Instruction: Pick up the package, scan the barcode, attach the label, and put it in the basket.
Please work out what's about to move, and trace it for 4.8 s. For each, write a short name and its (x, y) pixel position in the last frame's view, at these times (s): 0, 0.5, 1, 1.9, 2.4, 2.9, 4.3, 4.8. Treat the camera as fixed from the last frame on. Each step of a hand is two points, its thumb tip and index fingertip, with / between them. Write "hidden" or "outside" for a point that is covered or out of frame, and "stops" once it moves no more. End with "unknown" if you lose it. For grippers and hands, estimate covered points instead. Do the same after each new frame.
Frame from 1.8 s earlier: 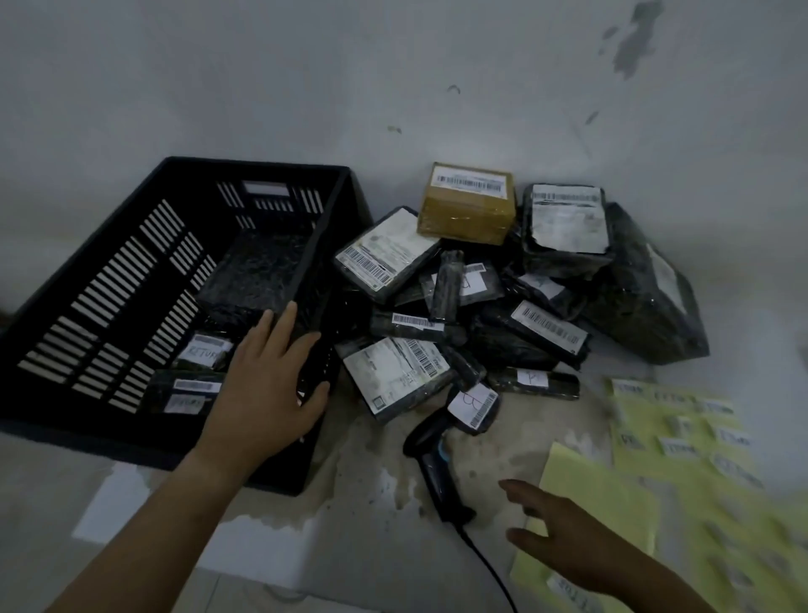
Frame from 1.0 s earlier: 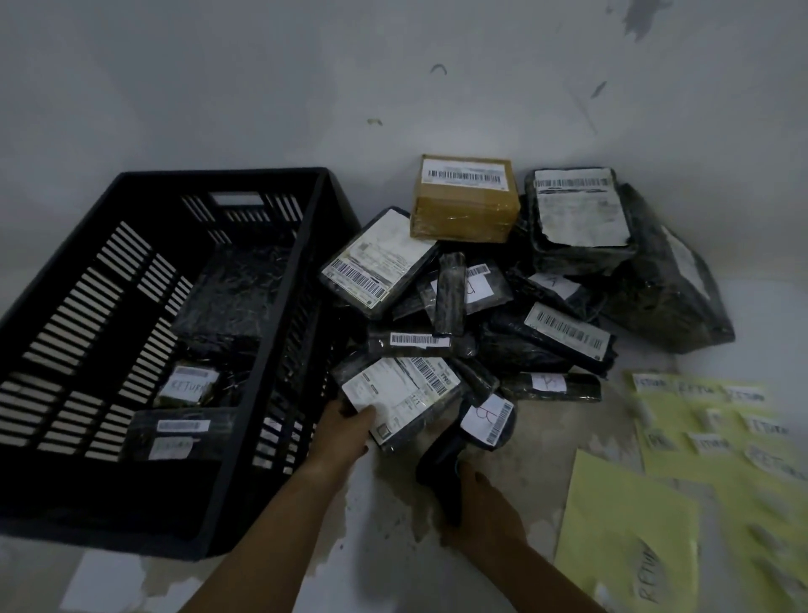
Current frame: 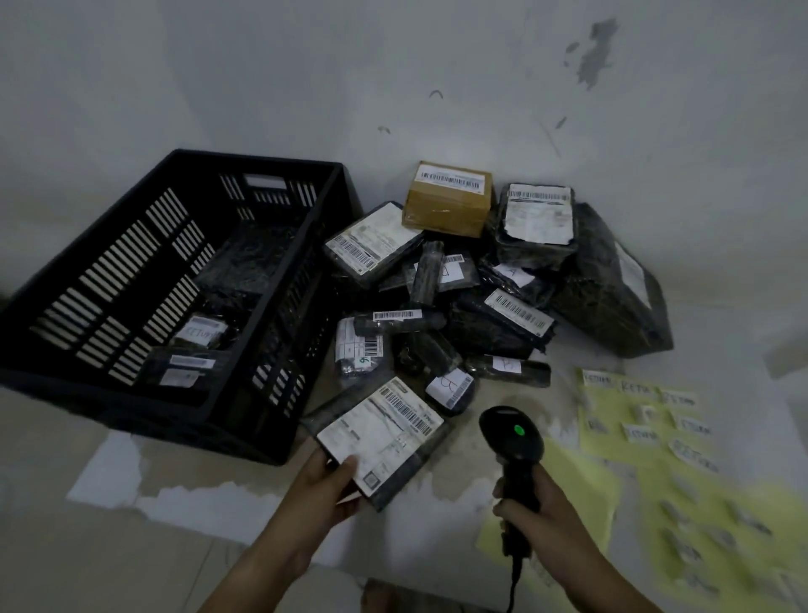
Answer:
flat black package with large shipping label: (377, 434) (429, 417) (451, 391) (417, 331) (418, 327) (411, 325) (411, 405) (459, 430)
black corded barcode scanner: (515, 468) (545, 473) (557, 443) (507, 409) (508, 399) (497, 398) (431, 493) (431, 493)
left hand: (355, 458)/(361, 438) (427, 479)/(444, 448) (415, 417)/(416, 391) (395, 344)/(396, 315) (397, 341)/(398, 314) (390, 339)/(391, 315) (385, 416)/(388, 390) (428, 440)/(429, 421)
right hand: (497, 509)/(494, 483) (505, 463)/(510, 458) (507, 444)/(515, 436) (471, 405)/(484, 450) (474, 399)/(487, 440) (468, 402)/(472, 412) (454, 499)/(468, 461) (570, 523)/(579, 501)

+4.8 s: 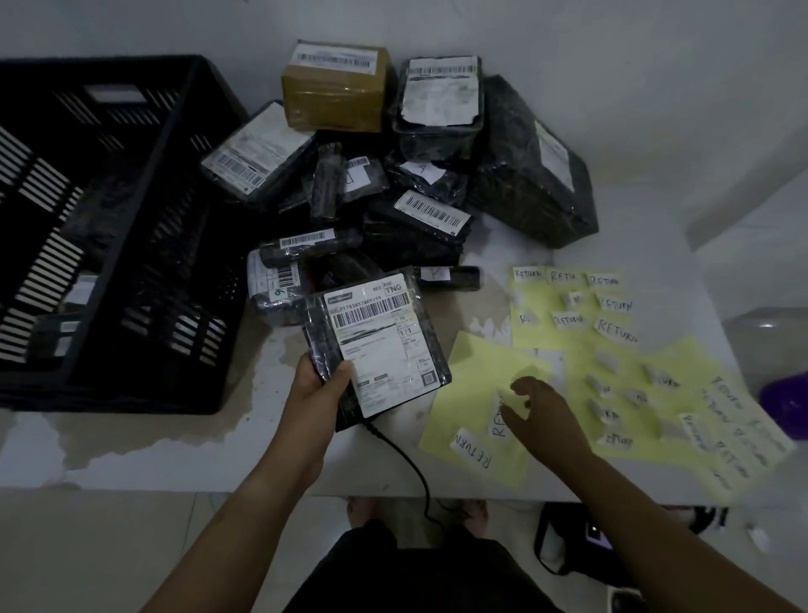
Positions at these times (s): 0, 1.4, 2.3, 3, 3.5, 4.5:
flat black package with large shipping label: (376, 345) (367, 296) (373, 289) (378, 285) (377, 276) outside
white RETURN label: (501, 421) (394, 297) (380, 292) (385, 291) (382, 283) outside
left hand: (345, 361)/(344, 341) (345, 294)/(327, 264) (341, 295)/(338, 276) (332, 272)/(339, 273) (344, 270)/(333, 252) outside
right hand: (502, 411)/(511, 390) (407, 300)/(425, 300) (414, 282)/(455, 239) (428, 257)/(432, 269) (415, 255)/(423, 261) (40, 176)/(27, 146)

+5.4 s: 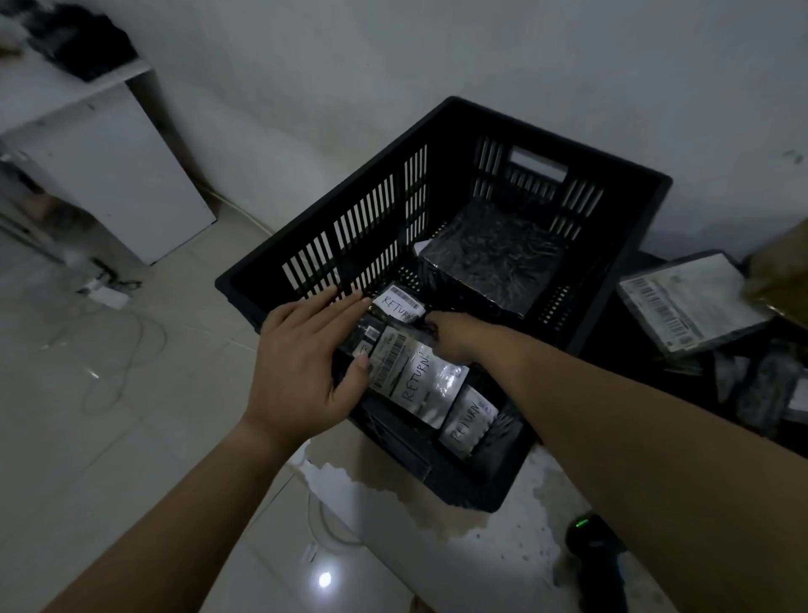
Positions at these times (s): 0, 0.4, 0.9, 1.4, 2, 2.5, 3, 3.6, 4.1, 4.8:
black corded barcode scanner: (597, 562) (597, 562) (597, 562) (597, 562) (597, 562) (597, 562) (597, 562) (597, 562) (583, 549) outside
slim black package with barcode: (768, 392) (768, 392) (768, 392) (768, 392) (768, 392) (769, 383) outside (681, 542) (637, 502) (709, 484)
left hand: (364, 344)/(366, 299) (364, 346)/(365, 302) (367, 354)/(366, 315) (585, 404)/(584, 335) (594, 469)/(573, 397) (600, 450)/(579, 409) (708, 475)/(690, 443) (644, 524)/(646, 504) (568, 468)/(598, 470) (638, 462)/(669, 467)
right hand: (436, 345)/(426, 321) (444, 361)/(426, 337) (462, 361)/(446, 330) (644, 516)/(623, 435) outside/(777, 586) (758, 402)/(730, 401) outside (700, 599)/(731, 562) (586, 596)/(623, 547) outside

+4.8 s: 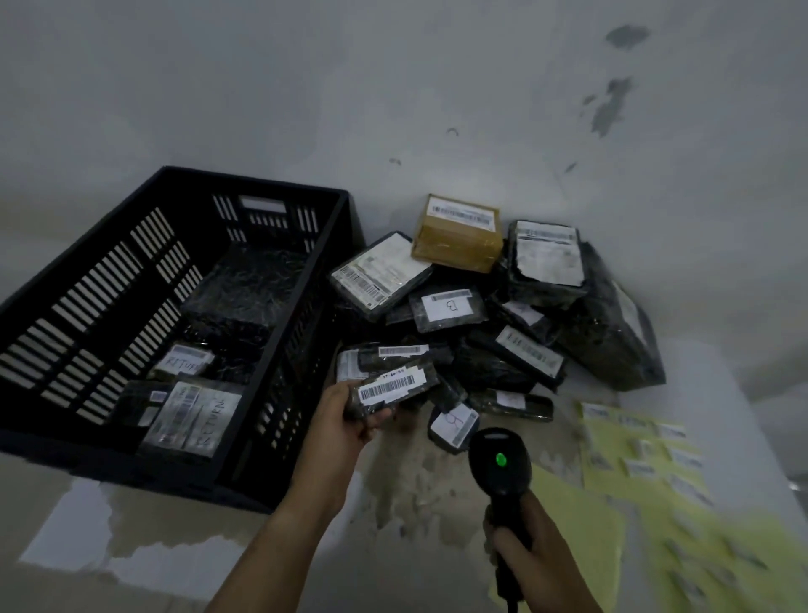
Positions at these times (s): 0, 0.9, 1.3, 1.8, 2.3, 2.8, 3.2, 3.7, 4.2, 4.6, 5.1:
black corded barcode scanner: (502, 493) (598, 597) outside outside (710, 589) (442, 480) (468, 505) (569, 535) stops
slim black package with barcode: (393, 386) (440, 397) (442, 400) (438, 391) (431, 386) (421, 415) (438, 463) (478, 521) (500, 514) (514, 477) (550, 436)
white RETURN label: (548, 603) (548, 603) (548, 603) (548, 603) (548, 603) (548, 603) (548, 603) (548, 603) outside (599, 517) (615, 479)
left hand: (350, 394)/(371, 387) (386, 400)/(411, 388) (408, 416)/(412, 409) (392, 401)/(410, 386) (378, 387)/(404, 378) (374, 416)/(397, 408) (401, 465)/(413, 453) (446, 525)/(454, 510) (469, 522)/(470, 503) (470, 487)/(474, 463) (524, 436)/(536, 438)
right hand: (483, 528)/(482, 503) (530, 576)/(510, 538) (526, 585)/(514, 575) (525, 565)/(516, 565) (510, 540)/(503, 527) (415, 525)/(427, 470) (416, 547)/(430, 478) (563, 603)/(549, 560) (538, 593)/(539, 590) (617, 523)/(619, 529) (619, 485)/(645, 499)

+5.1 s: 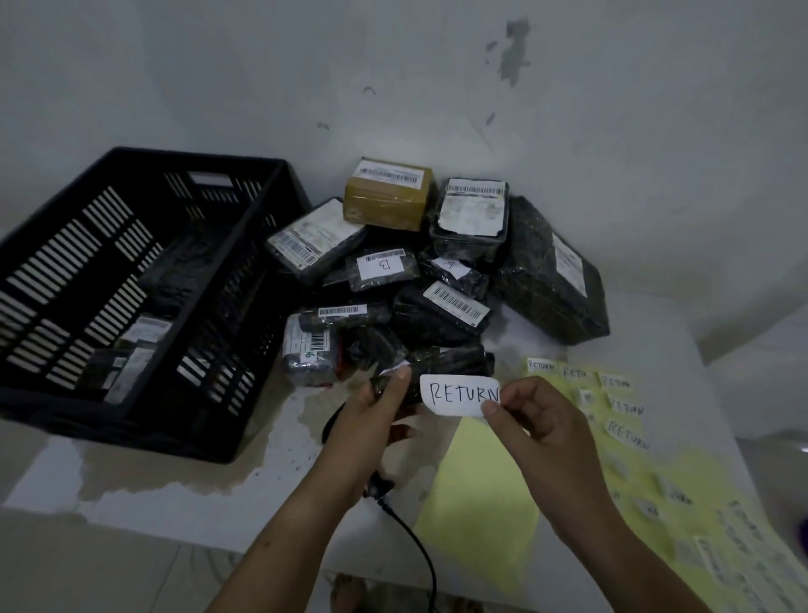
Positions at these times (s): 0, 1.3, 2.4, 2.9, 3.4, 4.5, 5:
slim black package with barcode: (429, 368) (432, 366) (449, 343) (440, 320) (378, 325) (162, 327) (169, 330)
white RETURN label: (460, 394) (427, 367) (443, 340) (434, 316) (380, 323) (163, 327) (170, 331)
left hand: (407, 369)/(425, 373) (409, 363)/(399, 353) (417, 352)/(428, 328) (408, 325)/(416, 301) (263, 315)/(272, 289) (21, 368)/(45, 351) (24, 370)/(48, 357)
right hand: (482, 406)/(497, 415) (477, 369)/(499, 351) (464, 350)/(463, 316) (476, 320)/(471, 290) (428, 325)/(423, 313) (182, 317)/(192, 313) unknown

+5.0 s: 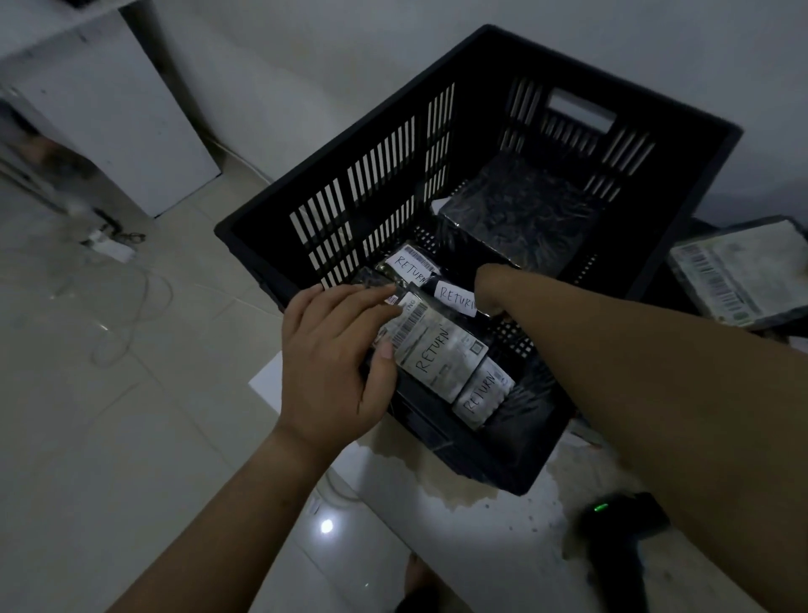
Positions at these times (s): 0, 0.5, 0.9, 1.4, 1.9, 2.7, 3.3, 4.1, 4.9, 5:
small round black package marked with a red B: (704, 504) (704, 504) (704, 504) (704, 504) (704, 504) (704, 504) (703, 497) (769, 563) (591, 471) (594, 470)
left hand: (386, 333)/(395, 312) (383, 333)/(388, 325) (383, 337)/(388, 327) (660, 403)/(672, 349) (711, 451)/(677, 403) (738, 512)/(709, 478) (719, 510)/(713, 487) (759, 555)/(774, 547) (583, 489)/(573, 463) (587, 490)/(574, 465)

